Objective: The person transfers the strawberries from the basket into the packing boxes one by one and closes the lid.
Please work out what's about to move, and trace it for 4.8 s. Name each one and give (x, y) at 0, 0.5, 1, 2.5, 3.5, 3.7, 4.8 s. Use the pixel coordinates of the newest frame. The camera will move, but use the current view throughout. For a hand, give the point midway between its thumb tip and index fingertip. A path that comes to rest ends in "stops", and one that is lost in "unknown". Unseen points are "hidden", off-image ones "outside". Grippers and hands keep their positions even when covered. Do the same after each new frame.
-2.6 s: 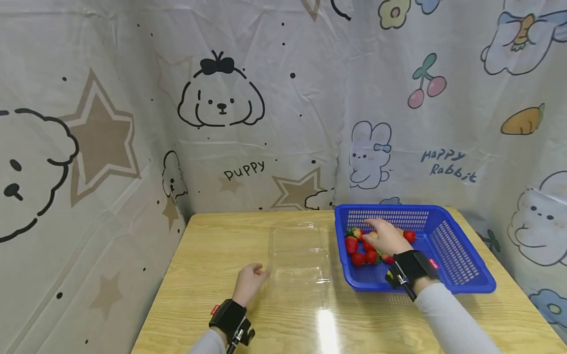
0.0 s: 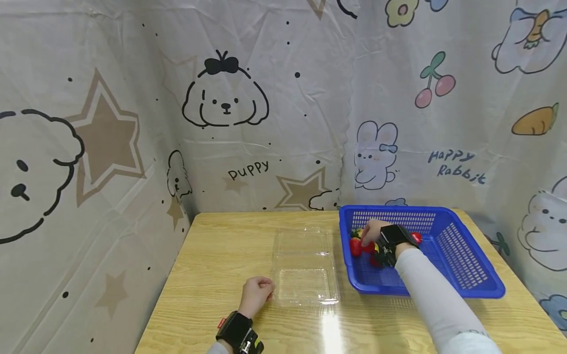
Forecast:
small round red strawberry: (368, 247) (346, 218) (305, 229) (295, 281) stops
right hand: (353, 240) (337, 218) (297, 229) (288, 278) (286, 268) (287, 257) (347, 220)

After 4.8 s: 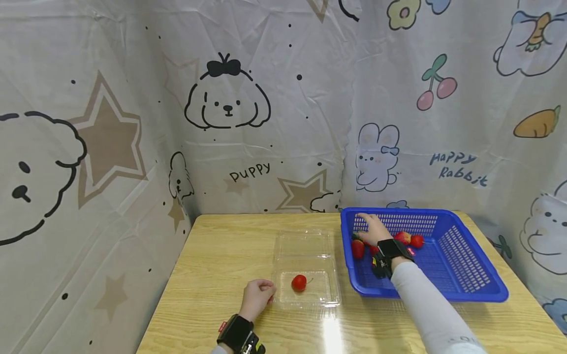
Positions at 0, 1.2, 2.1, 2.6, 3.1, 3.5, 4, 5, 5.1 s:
long red strawberry with green leaves: (358, 249) (358, 249) (340, 209) (305, 236) (294, 266) (291, 275) (292, 281) (293, 287) (293, 287)
right hand: (349, 222) (347, 249) (330, 209) (297, 234) (286, 266) (284, 274) (284, 280) (286, 266) (290, 258)

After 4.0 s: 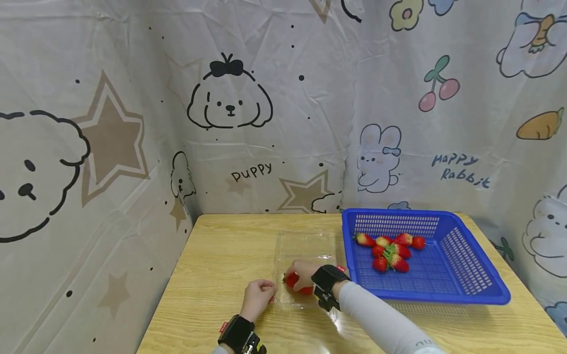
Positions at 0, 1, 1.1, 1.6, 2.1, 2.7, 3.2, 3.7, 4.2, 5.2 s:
plump red strawberry: (380, 265) (380, 265) (380, 265) (380, 265) (380, 265) (380, 265) (377, 264) (376, 256) (364, 229) (307, 260)
right hand: (284, 280) (287, 266) (291, 258) (324, 205) (352, 219) (365, 258) (365, 266) (365, 258) (352, 231) (297, 258)

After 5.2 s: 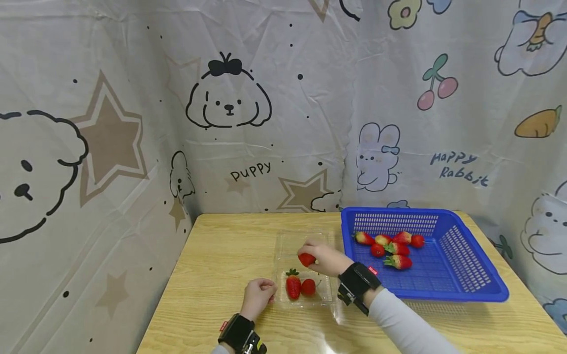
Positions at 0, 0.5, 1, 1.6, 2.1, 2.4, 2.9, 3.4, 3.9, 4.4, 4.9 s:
plump red strawberry: (307, 259) (313, 275) (314, 283) stops
small round red strawberry: (377, 250) (377, 250) (377, 250) (377, 250) (377, 250) (377, 250) (377, 250) (374, 250) (372, 251) (372, 244) (356, 223)
right hand: (297, 258) (306, 274) (305, 283) (307, 280) (325, 232) (344, 207) (359, 234) (362, 249) (363, 256) (363, 249) (342, 224)

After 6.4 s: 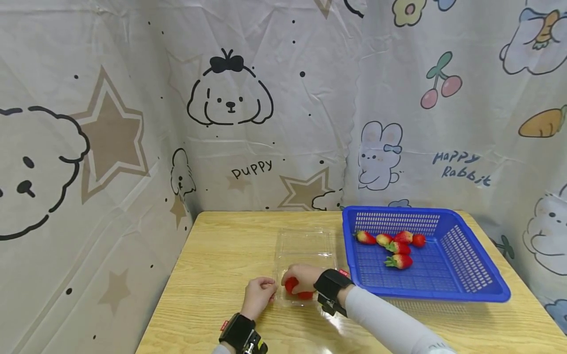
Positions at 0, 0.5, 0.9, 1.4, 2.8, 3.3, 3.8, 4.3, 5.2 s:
large pale-topped leafy strawberry: (400, 262) (400, 262) (400, 262) (400, 262) hidden (395, 260) (391, 242) (347, 222) (297, 269)
right hand: (283, 285) (287, 290) (286, 282) (317, 244) unknown

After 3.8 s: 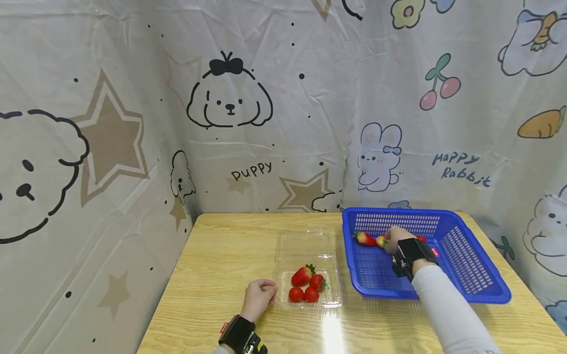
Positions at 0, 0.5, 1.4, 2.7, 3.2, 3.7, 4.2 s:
large pale-topped leafy strawberry: (391, 244) (347, 224) (297, 271) (291, 282) stops
right hand: (379, 246) (332, 223) (283, 267) (282, 279) (315, 229) (348, 217) (353, 238)

